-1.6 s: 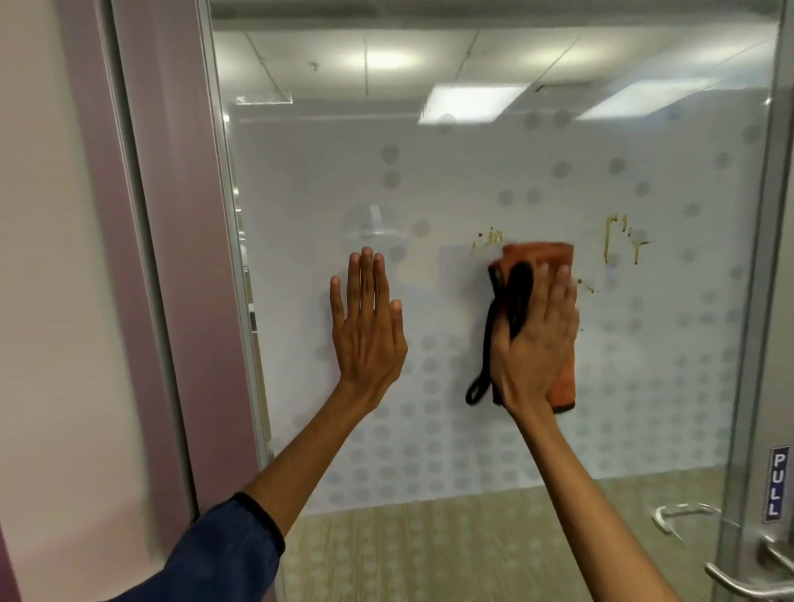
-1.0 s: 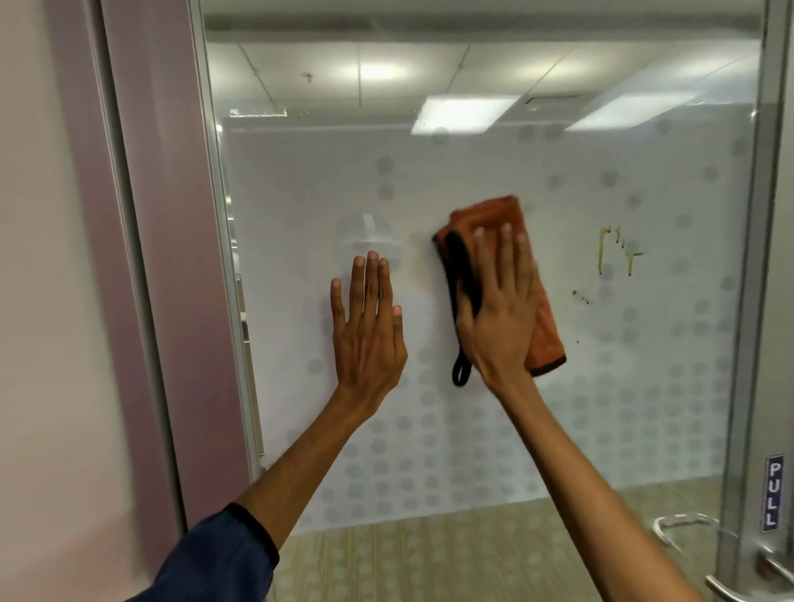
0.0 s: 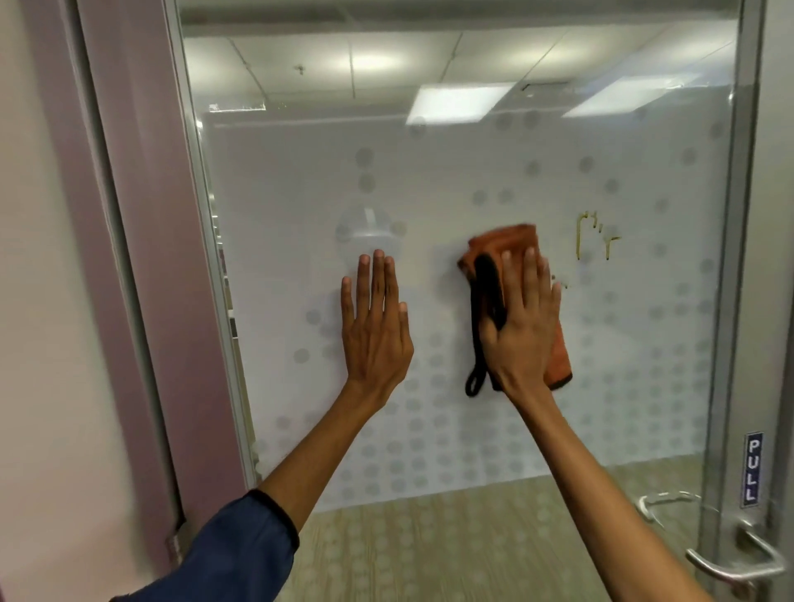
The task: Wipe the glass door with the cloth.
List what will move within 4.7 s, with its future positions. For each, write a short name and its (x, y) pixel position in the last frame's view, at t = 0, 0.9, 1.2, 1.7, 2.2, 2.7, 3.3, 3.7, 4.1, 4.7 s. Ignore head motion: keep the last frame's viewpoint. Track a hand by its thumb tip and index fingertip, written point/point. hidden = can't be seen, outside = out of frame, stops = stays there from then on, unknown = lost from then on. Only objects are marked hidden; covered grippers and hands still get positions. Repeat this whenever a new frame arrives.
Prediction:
orange cloth with black trim: (516, 308) (549, 304) (561, 340) (571, 298) (551, 238) (576, 276) (637, 326) (617, 332) (602, 305) (555, 298)
left hand: (393, 299)/(378, 258) (423, 304)/(415, 263) (426, 308)/(419, 265) (433, 305)/(423, 264) (404, 256)/(387, 215) (471, 296)/(467, 254) (482, 299)/(475, 258) (495, 304)/(486, 263) (509, 291)/(498, 249) (445, 261)/(422, 219)
right hand: (492, 304)/(512, 253) (525, 295)/(550, 249) (539, 341)/(554, 288) (544, 285)/(571, 238) (526, 216)/(561, 172) (547, 274)/(566, 226) (615, 337)/(634, 280) (601, 343)/(607, 287) (582, 317)/(581, 264) (520, 304)/(516, 262)

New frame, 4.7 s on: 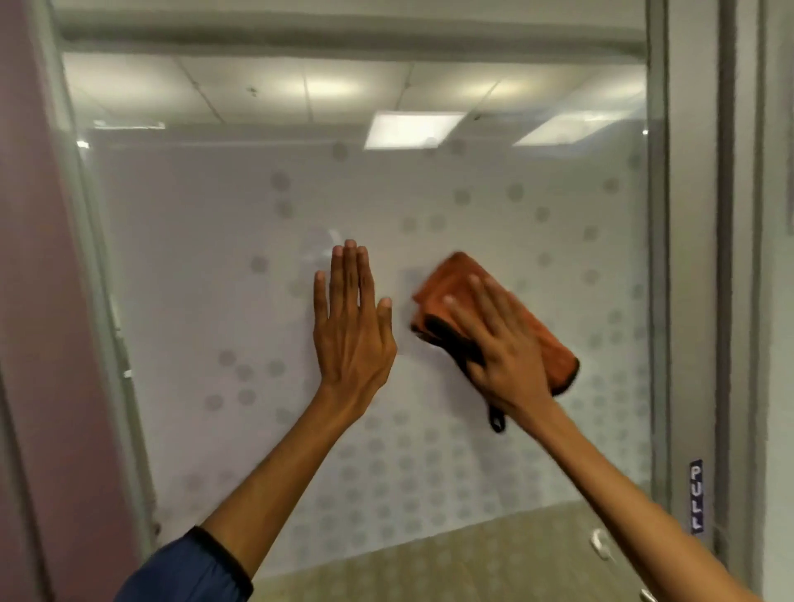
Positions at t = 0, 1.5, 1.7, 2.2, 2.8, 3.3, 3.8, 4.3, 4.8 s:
orange cloth with black trim: (493, 333) (361, 272) (360, 212) (333, 132) (374, 150) (299, 320) (282, 233) (407, 326) (417, 353)
left hand: (376, 296)/(349, 252) (225, 286)/(199, 237) (222, 286)/(193, 237) (198, 302)/(166, 255) (236, 291)/(208, 242) (155, 337)/(123, 290) (168, 371)/(140, 325) (239, 380)/(219, 332) (277, 372)/(258, 328)
right hand: (459, 340)/(452, 296) (322, 277)/(312, 222) (313, 205)/(323, 146) (299, 129)/(294, 55) (351, 154)/(336, 81) (283, 327)/(239, 273) (260, 237)/(240, 169) (387, 325)/(401, 263) (390, 358)/(396, 299)

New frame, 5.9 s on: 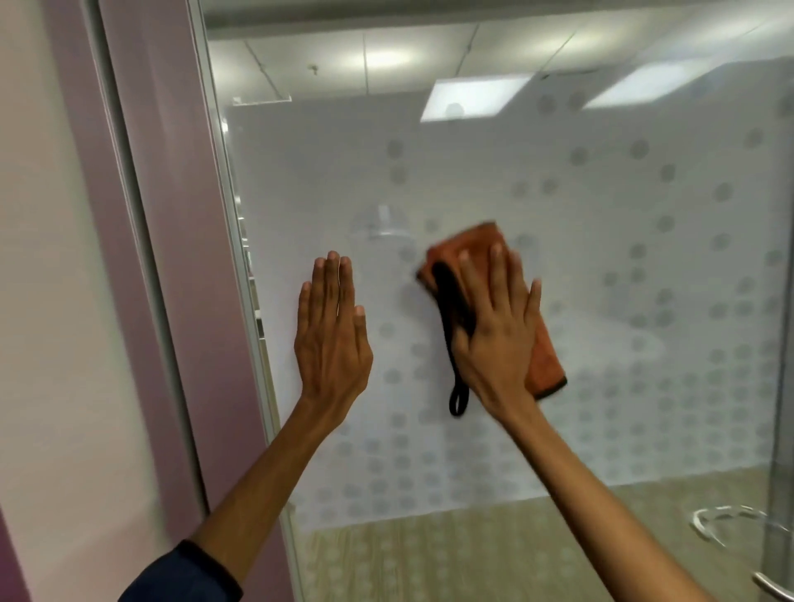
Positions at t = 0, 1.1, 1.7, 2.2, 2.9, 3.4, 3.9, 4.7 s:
orange cloth with black trim: (491, 313) (512, 301) (589, 332) (710, 181) (734, 186) (664, 351) (461, 338) (427, 485)
left hand: (349, 305)/(334, 260) (413, 315)/(394, 272) (447, 345)/(425, 303) (536, 236)/(513, 192) (540, 273)/(524, 229) (481, 371)/(467, 327) (373, 384)/(357, 342) (400, 468)/(413, 453)
right hand: (463, 314)/(469, 251) (482, 306)/(483, 256) (569, 345)/(570, 282) (685, 179)/(724, 112) (711, 165)/(774, 118) (639, 351)/(665, 296) (444, 346)/(429, 294) (427, 474)/(434, 431)

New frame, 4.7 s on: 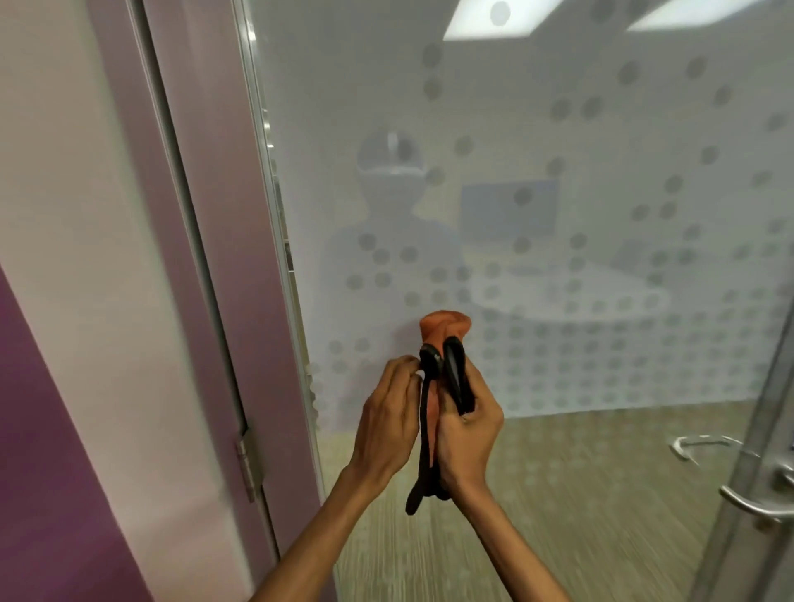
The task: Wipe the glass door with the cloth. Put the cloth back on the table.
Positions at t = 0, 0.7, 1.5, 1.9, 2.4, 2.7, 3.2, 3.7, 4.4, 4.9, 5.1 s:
orange cloth with black trim: (442, 391) (509, 431) outside outside hidden hidden hidden hidden hidden hidden hidden
left hand: (416, 377)/(429, 366) (508, 401)/(496, 399) outside outside unknown
right hand: (442, 382)/(451, 345) (559, 382)/(533, 387) outside unknown

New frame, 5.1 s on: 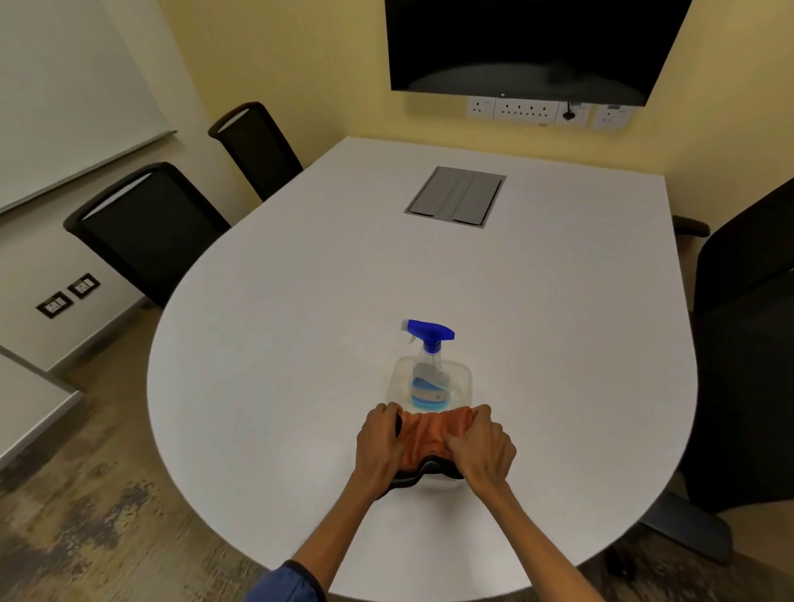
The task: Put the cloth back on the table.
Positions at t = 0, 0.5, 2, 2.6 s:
spray bottle with blue nozzle: (429, 370) (429, 370) (429, 390) (432, 390)
left hand: (397, 431)/(398, 419) (412, 432)/(408, 416) (430, 403)/(418, 373) (410, 411)/(407, 385)
right hand: (449, 418)/(473, 419) (434, 471)/(459, 446) (429, 403)/(441, 383) (460, 403)/(470, 398)

